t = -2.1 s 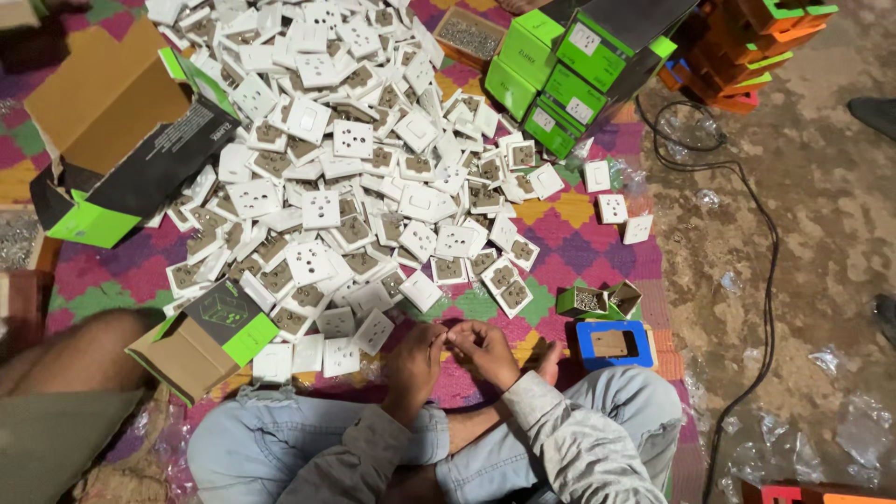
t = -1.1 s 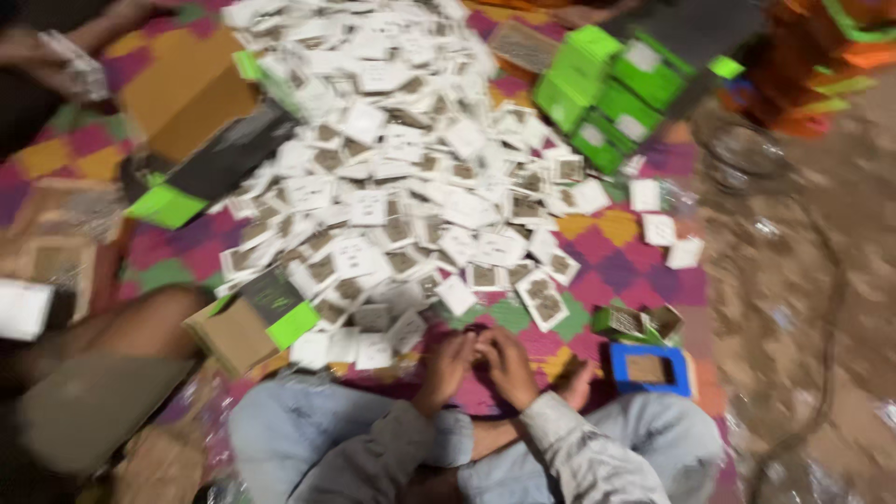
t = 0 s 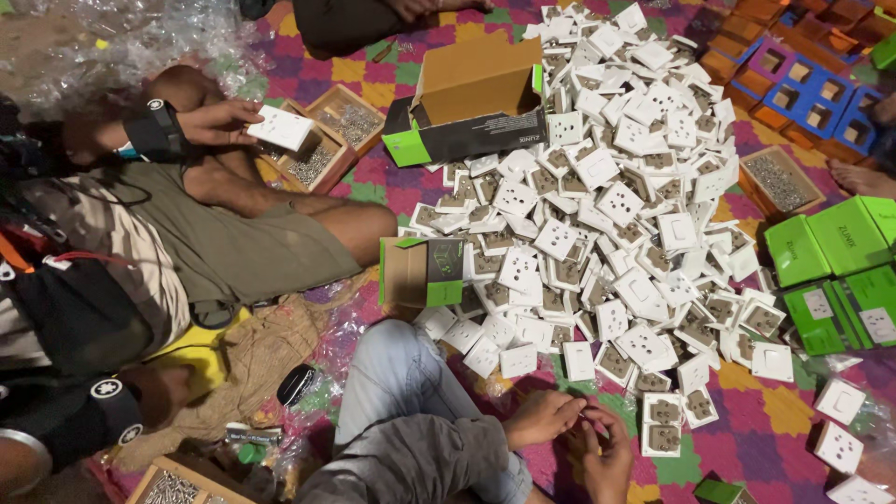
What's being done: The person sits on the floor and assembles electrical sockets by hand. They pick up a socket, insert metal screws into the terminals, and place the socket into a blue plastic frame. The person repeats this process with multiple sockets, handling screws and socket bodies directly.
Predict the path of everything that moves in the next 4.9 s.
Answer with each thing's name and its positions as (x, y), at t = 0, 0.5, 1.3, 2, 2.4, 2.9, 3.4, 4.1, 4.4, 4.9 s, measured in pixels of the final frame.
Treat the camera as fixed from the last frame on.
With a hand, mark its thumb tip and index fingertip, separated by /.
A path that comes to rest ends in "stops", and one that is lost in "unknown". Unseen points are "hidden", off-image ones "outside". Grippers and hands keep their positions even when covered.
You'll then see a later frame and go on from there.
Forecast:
left hand: (582, 404)/(568, 426) (585, 404)/(573, 419) (585, 403)/(571, 421) (584, 403)/(573, 423) (585, 403)/(578, 421) (585, 404)/(575, 422) (583, 420)/(575, 417) (576, 413)/(569, 425) (561, 405)/(552, 423) (553, 396)/(546, 418)
right hand: (586, 415)/(590, 406) (587, 418)/(589, 410) (588, 415)/(586, 405) (591, 415)/(583, 409) (592, 415)/(583, 410) (590, 418)/(582, 413) (586, 425)/(584, 419) (582, 428)/(579, 422) (599, 437)/(602, 437) (571, 449)/(583, 440)

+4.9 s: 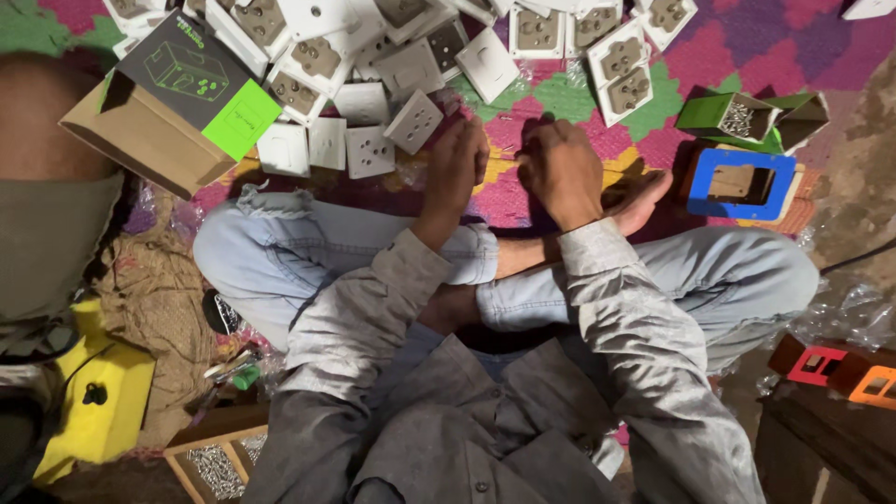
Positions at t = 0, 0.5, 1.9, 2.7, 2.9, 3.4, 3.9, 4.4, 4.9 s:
left hand: (474, 120)/(479, 150) (478, 123)/(480, 152) (535, 171)/(531, 157) (535, 180)/(532, 176) (529, 173)/(529, 171) (523, 164)/(529, 166) (526, 161)/(527, 166) (525, 162)/(530, 166) (522, 160)/(523, 174)
right hand: (522, 162)/(530, 143) (508, 131)/(513, 114) (539, 176)/(540, 161) (539, 171)/(537, 162) (544, 170)/(546, 152) (541, 165)/(538, 159) (547, 163)/(545, 152) (553, 155)/(548, 142) (539, 165)/(539, 159)

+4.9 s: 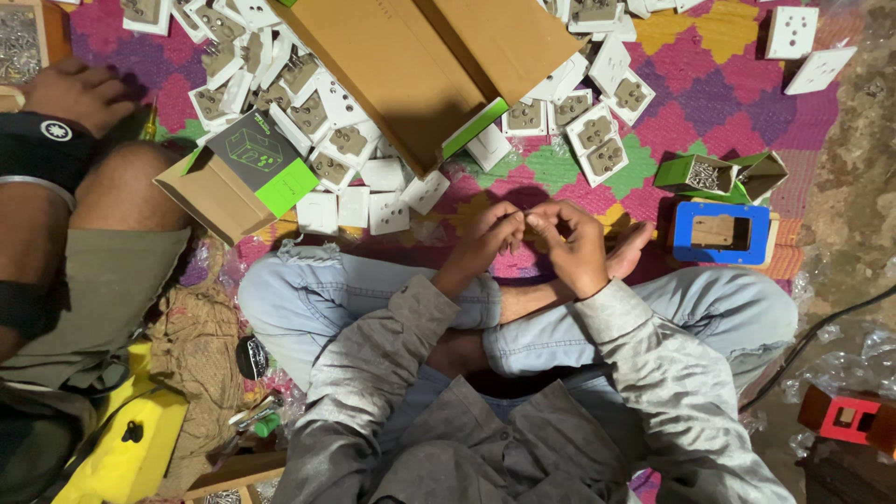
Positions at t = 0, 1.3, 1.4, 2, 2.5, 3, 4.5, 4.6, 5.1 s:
blue plastic frame: (721, 232) (721, 232) (721, 232) (737, 240) (736, 224) (739, 217) (532, 225) (523, 224) (521, 227)
small wooden box with orange sides: (718, 231) (718, 231) (718, 231) (718, 231) (718, 231) (718, 231) (718, 231) (718, 231) (734, 245)
left hand: (519, 217)/(521, 229) (506, 212)/(507, 203) (489, 195)/(497, 217) (487, 190)/(490, 209) (470, 177)/(473, 198) (515, 234)/(529, 216) (498, 208)/(511, 221) (492, 204)/(499, 216) (494, 203)/(502, 213)
right hand: (532, 218)/(533, 215) (538, 215)/(542, 206) (535, 215)/(540, 205) (647, 216)/(688, 214) (668, 218)/(706, 217) (679, 228)/(706, 235) (561, 251)/(578, 226) (598, 232)/(606, 224) (751, 253)/(776, 264)

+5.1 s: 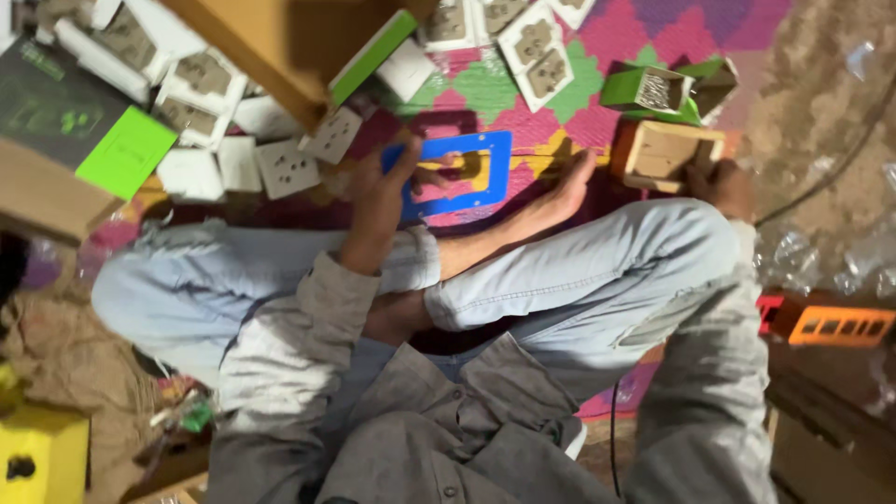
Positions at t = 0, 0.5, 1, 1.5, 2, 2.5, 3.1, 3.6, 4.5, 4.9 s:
blue plastic frame: (448, 175) (453, 181) (455, 169) (484, 177) (445, 145) (445, 142) (455, 153) (459, 158) (447, 159) (452, 171)
white socket and switch plate: (536, 55) (536, 55) (536, 55) (536, 55) (526, 39) (561, 69) (484, 150) (480, 156) (475, 183) (482, 178)
left hand: (414, 142)/(426, 151) (419, 143)/(431, 155) (412, 144)/(425, 143) (441, 178)/(433, 129) (419, 138)/(436, 139) (409, 125)/(439, 118) (411, 135)/(439, 129) (409, 141)/(438, 140) (451, 199)/(451, 167) (437, 168)/(442, 173)
right hand: (686, 166)/(707, 175) (685, 171)/(681, 151) (620, 156)/(615, 145) (517, 184)/(520, 159) (503, 81)/outside (559, 110)/(618, 34) (504, 138)/(524, 102) (495, 137)/(525, 82) (461, 185)/(492, 132) (531, 133)/(509, 121)

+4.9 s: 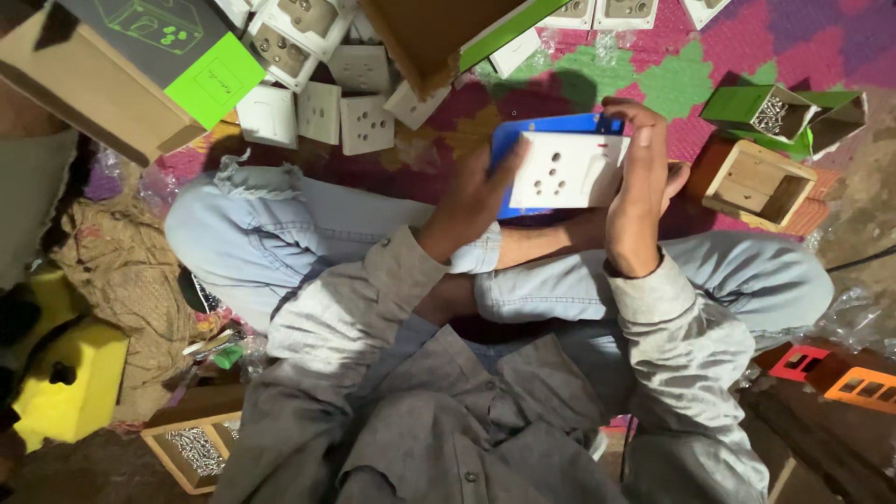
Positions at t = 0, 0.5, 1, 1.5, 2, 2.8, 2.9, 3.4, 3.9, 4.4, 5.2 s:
blue plastic frame: (554, 161) (551, 167) (558, 159) (551, 154) (550, 158) (554, 155) (565, 162) (568, 174) (559, 157) (565, 170) (550, 161)
white socket and switch plate: (567, 171) (563, 180) (570, 174) (559, 167) (555, 173) (564, 176) (570, 185) (566, 200) (555, 183) (563, 189) (557, 180)
left hand: (524, 151)/(523, 157) (543, 180)/(535, 151) (545, 170)/(544, 132) (549, 176)/(550, 116) (544, 198)/(550, 120) (544, 231)/(560, 129) (546, 256)/(571, 141) (544, 259)/(568, 153) (535, 214)/(566, 139) (540, 220)/(572, 153) (550, 250)/(579, 131)
right hand: (647, 134)/(618, 115) (584, 158)/(597, 148) (665, 131)/(686, 86) (549, 206)/(589, 124) (542, 214)/(580, 130) (559, 177)/(583, 141) (568, 174)/(591, 156) (579, 185)/(602, 176) (589, 199)/(671, 94) (609, 180)/(640, 123) (601, 157)/(621, 95)

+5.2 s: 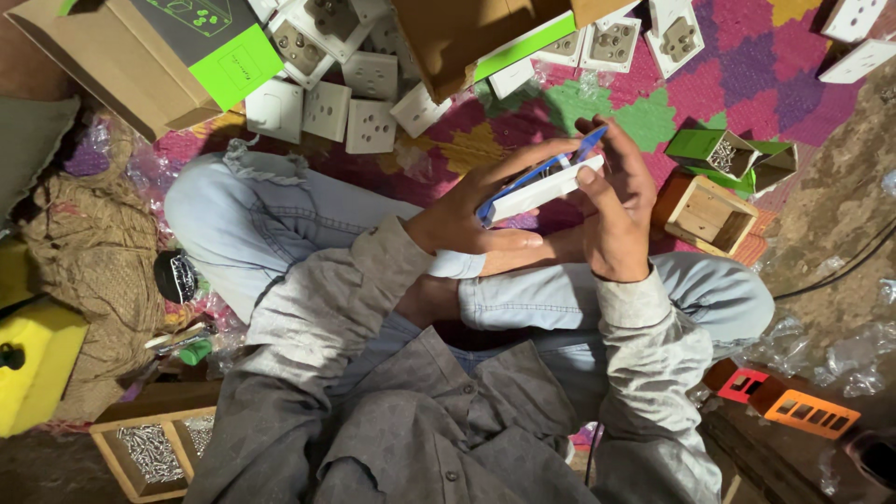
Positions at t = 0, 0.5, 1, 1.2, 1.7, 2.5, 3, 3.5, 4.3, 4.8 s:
blue plastic frame: (540, 174) (537, 176) (561, 155) (559, 148) (556, 146) (550, 138) (551, 114) (525, 131) stops
white socket and switch plate: (547, 189) (540, 194) (548, 159) (547, 153) (546, 156) (547, 144) (566, 129) (547, 135) stops
left hand: (538, 252)/(569, 147) (528, 252)/(568, 158) (556, 248)/(556, 126) (562, 220)/(537, 97) (555, 228)/(535, 89) (555, 202)/(539, 85) (558, 178)/(558, 109) (532, 169)/(531, 88) (527, 182)/(532, 83) (526, 190)/(530, 87)
right hand: (584, 174)/(603, 122) (582, 177)/(589, 133) (581, 165)/(569, 118) (584, 173)/(562, 125) (575, 181)/(558, 137) (571, 152)/(574, 101) (565, 119)/(575, 76) (551, 162)/(571, 114) (541, 171)/(565, 106) (550, 174)/(570, 119)

